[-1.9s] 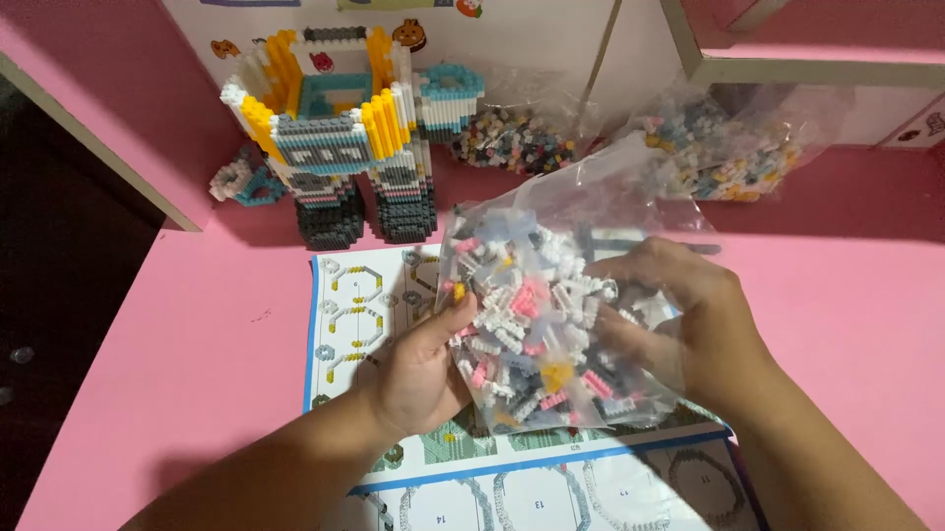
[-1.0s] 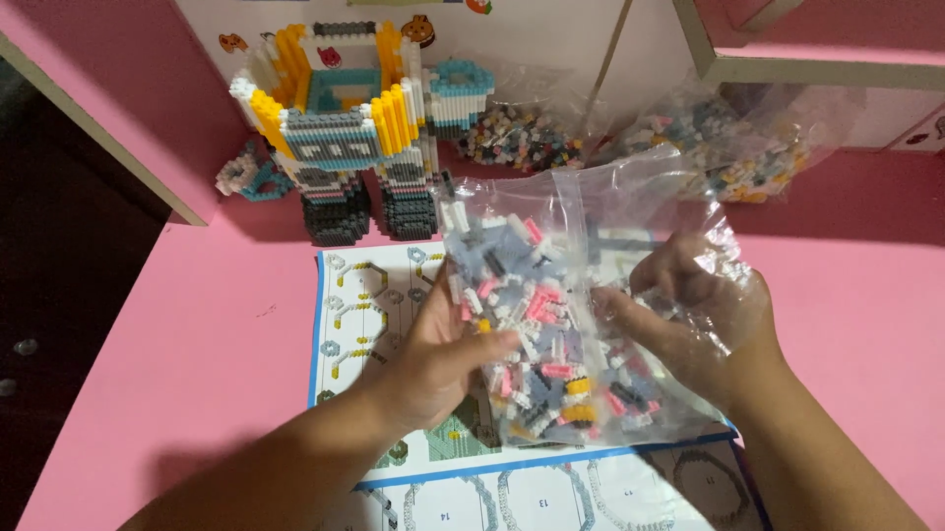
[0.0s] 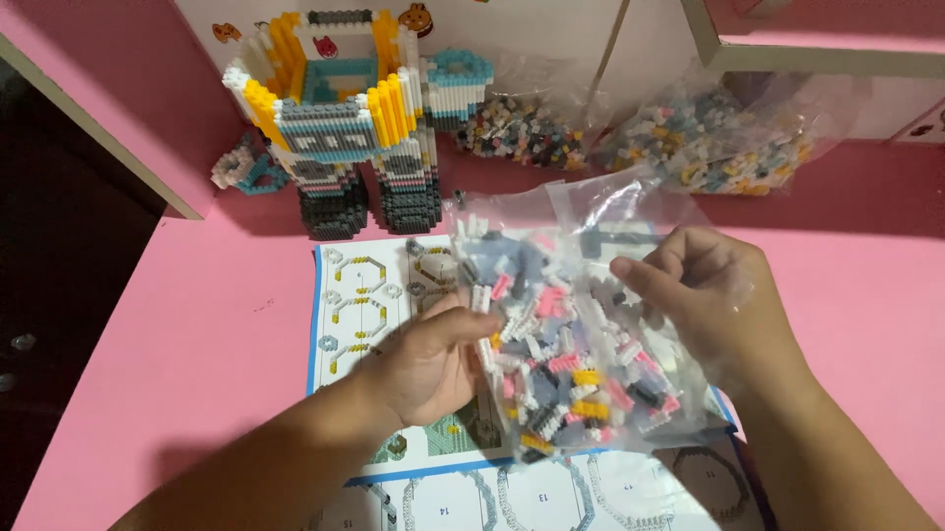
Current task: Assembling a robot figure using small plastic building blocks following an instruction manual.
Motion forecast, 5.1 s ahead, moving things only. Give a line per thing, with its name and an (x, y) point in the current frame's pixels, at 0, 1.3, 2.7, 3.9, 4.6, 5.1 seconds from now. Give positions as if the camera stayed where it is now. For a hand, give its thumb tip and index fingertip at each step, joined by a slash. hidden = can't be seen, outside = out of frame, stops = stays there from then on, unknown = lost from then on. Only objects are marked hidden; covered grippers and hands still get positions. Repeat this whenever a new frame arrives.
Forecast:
clear bag of pink, white and grey blocks: (573, 324) (573, 289) (586, 369) (600, 388) (522, 313) (429, 307)
long light blue block: hidden hidden hidden (586, 324) (778, 218) (654, 324)
left hand: (497, 322)/(518, 306) (523, 354)/(579, 382) (524, 315)/(522, 309) (521, 303)/(537, 300) (459, 258)/(511, 268) (484, 233)/(531, 242)
right hand: (617, 263)/(668, 296) (722, 272)/(748, 321) (625, 306)/(619, 188) (600, 328)/(576, 304) (785, 224)/(770, 218) (668, 313)/(659, 322)

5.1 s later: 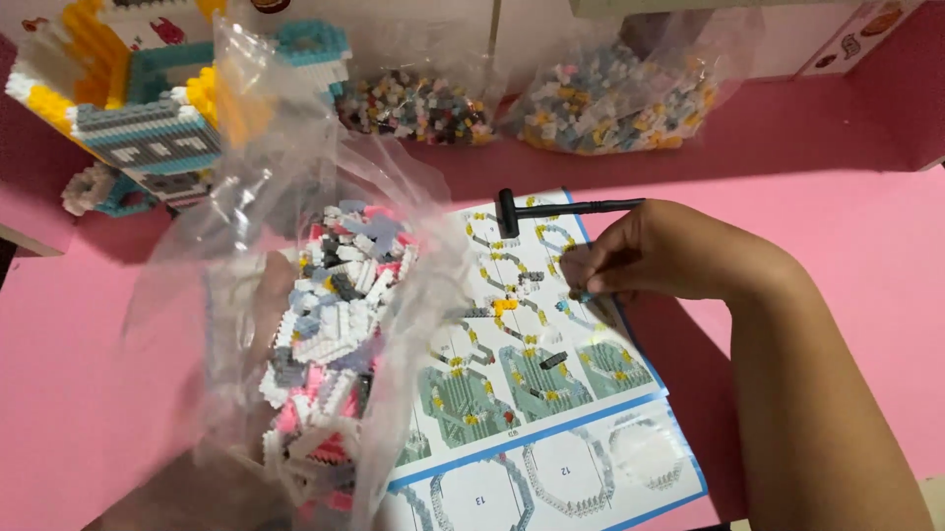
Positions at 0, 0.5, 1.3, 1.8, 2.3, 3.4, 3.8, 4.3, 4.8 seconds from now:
clear bag of pink, white and grey blocks: (325, 324) (376, 304) (494, 225) (520, 204) (860, 112) (872, 137) (795, 113) (740, 126) (740, 126)
grey, yellow and white block strip: (475, 313) (475, 313) (475, 313) (475, 313) (475, 313) (475, 313) (462, 315) (456, 311) (431, 332)
left hand: (372, 234)/(435, 234) (326, 256)/(391, 247) (400, 311)/(445, 307) (333, 271)/(423, 278) (416, 294)/(424, 264) (408, 302)/(416, 276) (420, 310)/(426, 283) (427, 320)/(433, 304) (404, 326)/(405, 317)
right hand: (590, 287)/(583, 296) (613, 271)/(583, 269) (606, 186)/(570, 205) (655, 158)/(636, 179) outside outside outside (832, 80)/(912, 52) (562, 293)/(545, 291)

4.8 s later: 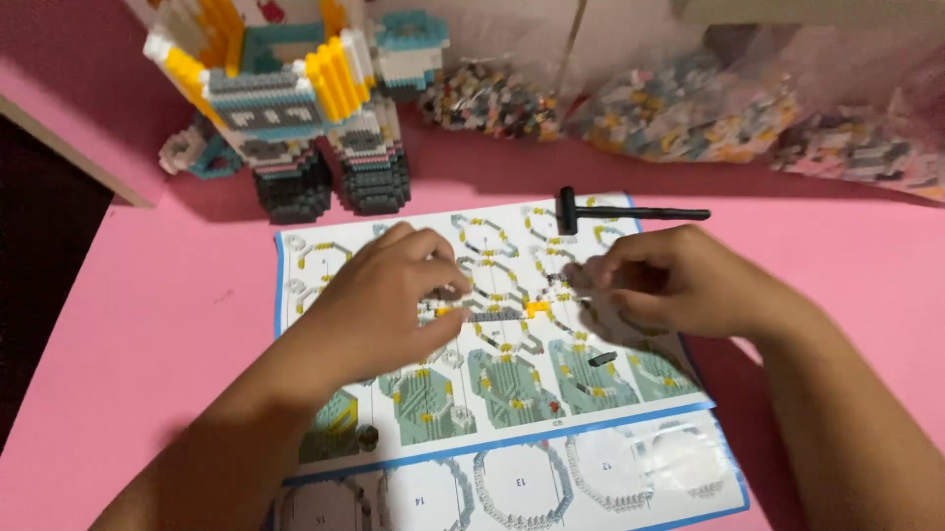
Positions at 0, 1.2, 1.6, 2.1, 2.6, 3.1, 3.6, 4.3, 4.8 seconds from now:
grey, yellow and white block strip: (496, 316) (496, 320) (501, 319) (462, 326) (422, 333) (446, 333) (427, 325) stops
tiny light blue block: hidden hidden hidden hidden (578, 303) (556, 329) (568, 316) stops
left hand: (463, 309)/(462, 301) (451, 297)/(410, 274) (470, 321)/(437, 314) (427, 299)/(458, 302) (500, 375)/(505, 334) (509, 370)/(510, 347) (442, 256)/(475, 263) (376, 216)/(408, 229) (455, 335)/(455, 300)
right hand: (618, 295)/(601, 291) (604, 293)/(588, 271) (604, 296)/(588, 273) (595, 312)/(570, 285) (591, 321)/(567, 283) (567, 349)/(561, 331) (587, 331)/(557, 301) (629, 313)/(604, 284) (612, 380)/(602, 364)

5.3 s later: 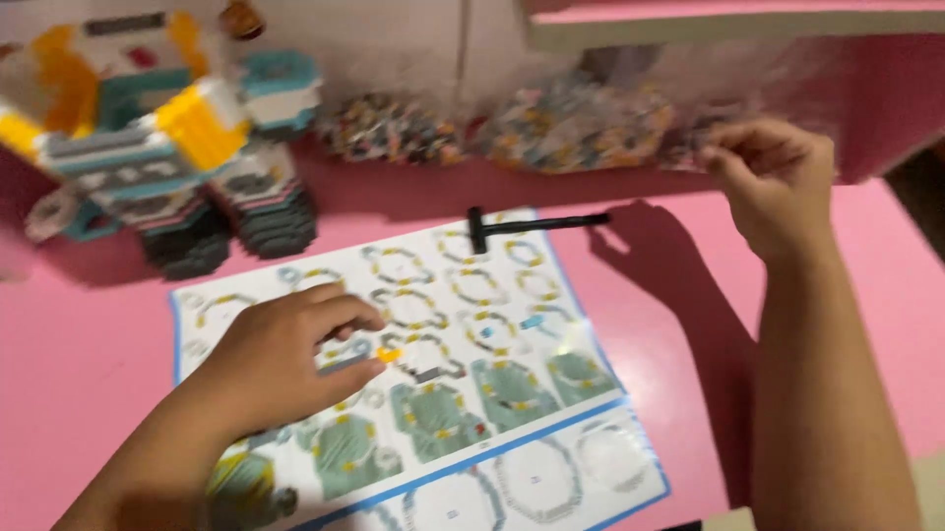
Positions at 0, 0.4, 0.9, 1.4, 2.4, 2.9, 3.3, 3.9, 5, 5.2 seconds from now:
clear bag of pink, white and grey blocks: (709, 130) (709, 130) (709, 130) (742, 135) (743, 139) (646, 174) stops
grey, yellow and white block strip: (345, 363) (363, 356) (358, 353) (360, 355) (361, 351) (350, 363) (389, 365) (390, 363) (353, 439) (353, 439)
tiny light blue block: (486, 332) (486, 332) (486, 332) (486, 332) (486, 332) (486, 332) (486, 332) (448, 360) (455, 333) (454, 334)
left hand: (375, 368)/(381, 334) (379, 355)/(380, 330) (376, 343)/(379, 322) (380, 342)/(383, 321) (387, 353)/(389, 319) (372, 395)/(379, 335) (422, 392)/(431, 361) (418, 376)/(422, 353) (384, 362)/(385, 357) (379, 362)/(387, 360)
right hand: (707, 152)/(707, 150) (838, 78)/(837, 99) (836, 7)/(825, 19) (841, 33)/(806, 64) (801, 77)/(836, 78) (507, 273)/(501, 254) (525, 345)/(494, 320) (457, 373)/(439, 352) (466, 347)/(451, 322) (465, 350)/(449, 323)

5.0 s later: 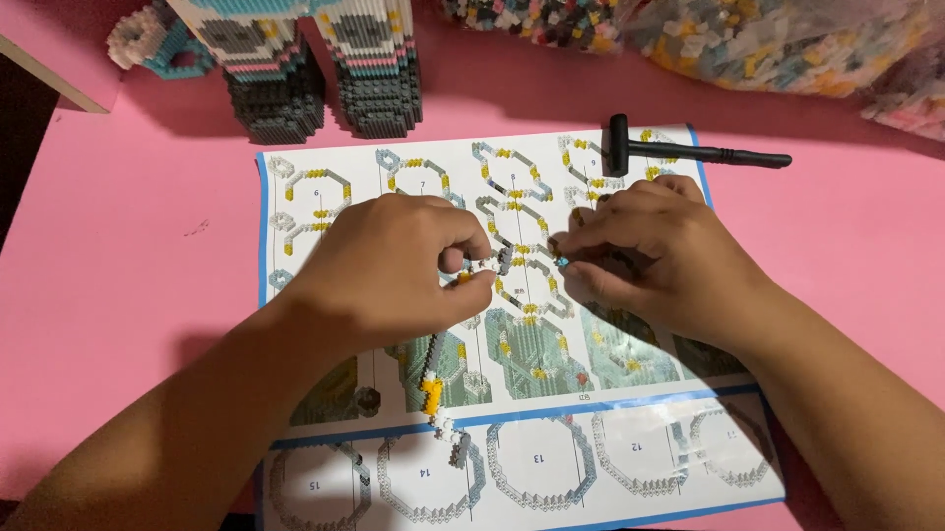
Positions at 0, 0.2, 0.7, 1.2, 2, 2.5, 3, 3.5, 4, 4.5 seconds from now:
grey, yellow and white block strip: (434, 351) (433, 351) (435, 342) (419, 362) (404, 337) (413, 332) (414, 330) (461, 284) (458, 269) (457, 279)
tiny light blue block: (563, 261) (562, 262) (581, 231) (587, 228) (589, 227) (590, 226) (588, 225) (573, 246) (546, 288) (542, 299)
left hand: (479, 278)/(476, 271) (472, 276)/(478, 276) (460, 261)/(468, 261) (459, 282)/(447, 270) (454, 257)/(459, 252) (461, 256)/(465, 245) (464, 256)/(466, 245) (493, 288)/(511, 288) (474, 266)/(506, 267) (502, 311)/(512, 285)
right hand: (570, 280)/(558, 248) (568, 283)/(555, 248) (584, 246)/(579, 224) (593, 242)/(583, 216) (595, 241)/(585, 214) (591, 239)/(584, 213) (593, 239)/(582, 214) (581, 267)/(569, 238) (553, 304)/(548, 290) (549, 317)/(543, 291)

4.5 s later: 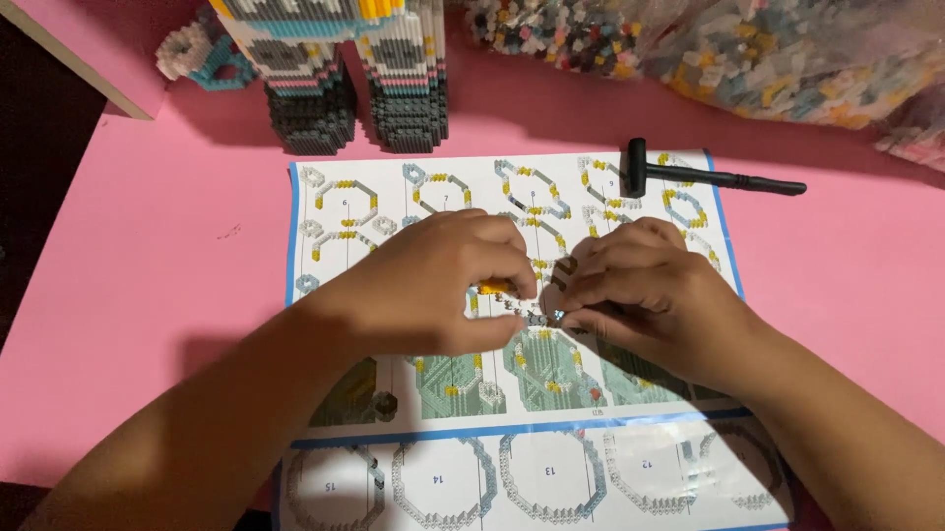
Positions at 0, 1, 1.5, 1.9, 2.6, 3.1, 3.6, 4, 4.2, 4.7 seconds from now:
small black toy hammer: (691, 176) (691, 176) (691, 176) (691, 176) (695, 182) (628, 238) (612, 269) (612, 270) (608, 272) (622, 262)
grey, yellow and white block strip: (475, 292) (490, 305) (489, 306) (490, 307) (494, 296) (497, 284) (491, 274) stops
tiny light blue block: (558, 316) (549, 317) (548, 316) (549, 316) (549, 300) (548, 292) hidden hidden hidden (544, 294)
left hand: (519, 326)/(528, 300) (523, 327)/(526, 318) (525, 329)/(528, 319) (524, 327)/(527, 319) (522, 314)/(528, 308) (521, 308)/(537, 277) (520, 309)/(536, 258) stops
right hand: (564, 334)/(559, 308) (553, 332)/(546, 309) (553, 331)/(547, 308) (554, 330)/(547, 305) (741, 202)/(746, 169) (725, 186)/(749, 216) (654, 214)/(694, 258) (650, 215)/(708, 251) (653, 216)/(712, 252) (656, 217)/(694, 261)

